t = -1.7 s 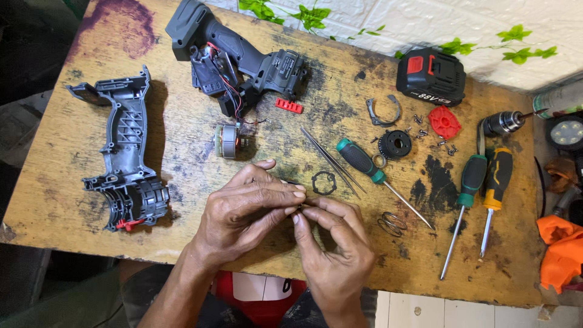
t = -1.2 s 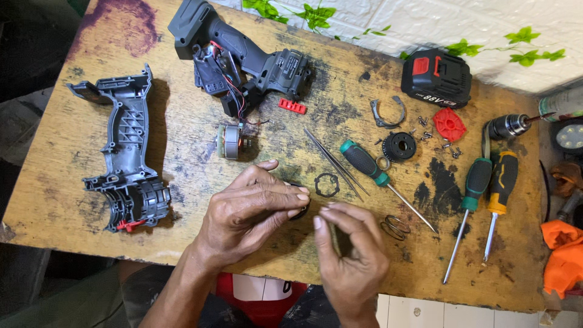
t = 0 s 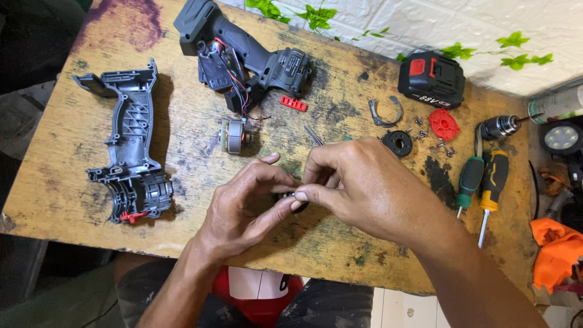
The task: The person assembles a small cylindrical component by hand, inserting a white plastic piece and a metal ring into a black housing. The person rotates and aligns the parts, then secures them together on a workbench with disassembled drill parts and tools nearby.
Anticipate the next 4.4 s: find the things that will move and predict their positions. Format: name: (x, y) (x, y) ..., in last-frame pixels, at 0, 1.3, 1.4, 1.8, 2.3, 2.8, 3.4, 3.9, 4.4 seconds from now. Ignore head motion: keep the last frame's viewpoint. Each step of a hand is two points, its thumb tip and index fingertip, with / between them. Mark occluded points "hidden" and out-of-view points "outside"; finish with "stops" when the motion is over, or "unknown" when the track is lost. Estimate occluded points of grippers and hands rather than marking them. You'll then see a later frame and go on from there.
left hand: (296, 205)/(290, 183) (298, 208)/(291, 182) (300, 209)/(291, 182) (295, 213)/(286, 178) (296, 206)/(296, 196) (300, 223)/(289, 166) (291, 210)/(283, 168) (296, 215)/(283, 166) (300, 216)/(285, 172)
right hand: (298, 194)/(310, 194) (298, 195)/(303, 195) (298, 197)/(302, 197) (297, 196)/(312, 199) (294, 195)/(311, 192) (295, 198)/(310, 198) (312, 201)/(310, 201) (310, 202)/(307, 203) (307, 205)/(307, 204)

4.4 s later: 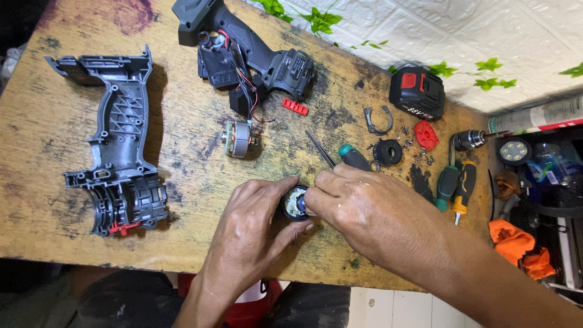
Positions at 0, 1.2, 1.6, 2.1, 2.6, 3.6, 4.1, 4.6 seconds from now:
black cylindrical gearbox housing with white insert: (297, 203) (299, 195) (303, 194) (298, 201) (302, 205) (310, 214) stops
left hand: (311, 226)/(297, 180) (308, 207)/(296, 172) (310, 205)/(300, 173) (318, 223)/(293, 174) (316, 225)/(299, 183) (304, 226)/(305, 196) (307, 222)/(314, 193) (310, 228)/(320, 199)
right hand: (322, 216)/(322, 215) (316, 204)/(327, 200) (323, 198)/(329, 194) (318, 214)/(324, 212) (327, 211)/(319, 208) (324, 211)/(316, 210) (321, 205)/(301, 199) (325, 214)/(317, 209)

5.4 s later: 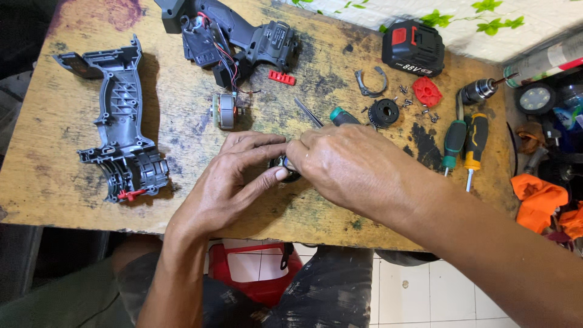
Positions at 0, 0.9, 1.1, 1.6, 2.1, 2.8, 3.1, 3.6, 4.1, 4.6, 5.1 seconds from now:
black cylindrical gearbox housing with white insert: (285, 168) (285, 166) (280, 167) (281, 166) (284, 167) (286, 168) (289, 170) (301, 165) (299, 157) (298, 152) (295, 153)
left hand: (283, 176)/(292, 150) (281, 174)/(294, 148) (282, 174)/(293, 149) (281, 173)/(293, 147) (283, 174)/(293, 153) (282, 163)/(282, 140) (292, 173)/(288, 147) (303, 160)/(303, 149) (304, 154)/(302, 157) (304, 155)/(296, 155) (302, 156)/(295, 156)
right hand: (312, 160)/(310, 158) (303, 164)/(304, 165) (319, 168)/(304, 156) (324, 176)/(300, 159) (309, 165)/(301, 157) (301, 158)/(294, 156) (307, 167)/(295, 150) (315, 159)/(308, 153) (327, 176)/(327, 159) (295, 181)/(315, 145) (290, 163)/(305, 146)

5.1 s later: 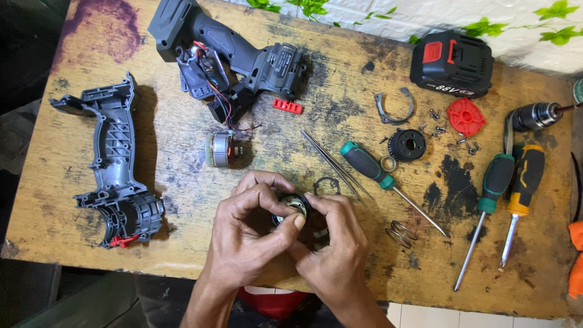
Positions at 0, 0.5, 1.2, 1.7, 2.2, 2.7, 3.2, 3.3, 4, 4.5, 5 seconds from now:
black cylindrical gearbox housing with white insert: (291, 210) (292, 210) (291, 212) (292, 213) (296, 216) (296, 217) (294, 218) (292, 218) (298, 224) stops
left hand: (298, 219)/(289, 219) (299, 216)/(289, 221) (299, 217)/(288, 222) (299, 218)/(290, 222) (298, 218)/(286, 223) (298, 219)/(290, 223) (295, 218)/(288, 224) (300, 218)/(293, 219) (298, 222)/(287, 229) stops
right hand: (287, 220)/(306, 198) (292, 218)/(307, 201) (289, 222)/(306, 196) (292, 223)/(306, 196) (296, 233)/(304, 200) (300, 227)/(307, 202) (304, 227)/(301, 202) (299, 229)/(297, 204) (300, 239)/(307, 238) (310, 238)/(318, 234) (310, 236)/(320, 236)

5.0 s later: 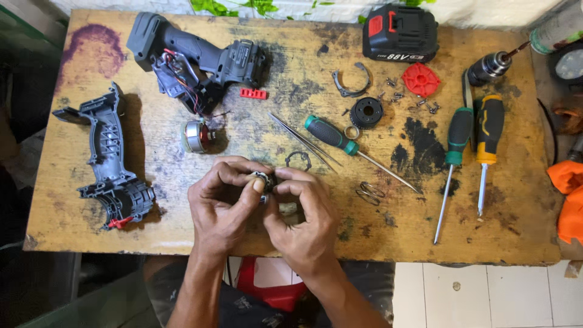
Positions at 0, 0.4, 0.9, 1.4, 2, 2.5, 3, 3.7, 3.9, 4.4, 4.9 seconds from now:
right hand: (271, 195)/(278, 192) (263, 192)/(275, 189) (281, 207)/(285, 197) (265, 188)/(269, 183) (256, 206)/(278, 164) (254, 198)/(269, 166) (253, 197)/(269, 166) (252, 199)/(266, 165) (251, 200)/(265, 164) (251, 198)/(264, 162) (253, 192)/(259, 175)

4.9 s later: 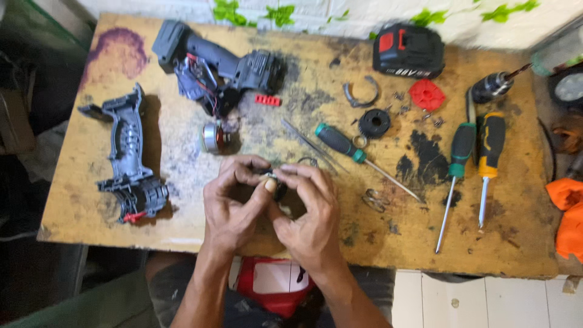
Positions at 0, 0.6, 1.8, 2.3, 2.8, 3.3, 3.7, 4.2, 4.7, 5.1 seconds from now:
metal coil spring: (376, 200) (376, 200) (376, 200) (376, 200) (376, 200) (376, 200) (376, 200) (376, 200) (360, 188) (345, 199)
right hand: (266, 190)/(273, 174) (264, 201)/(285, 168) (279, 184)/(280, 187) (279, 192)/(282, 191) (280, 192)/(282, 189) (281, 192)/(281, 189) (287, 194)/(288, 186) (379, 210)/(390, 186) (351, 191)/(355, 170) (354, 196)/(346, 187)

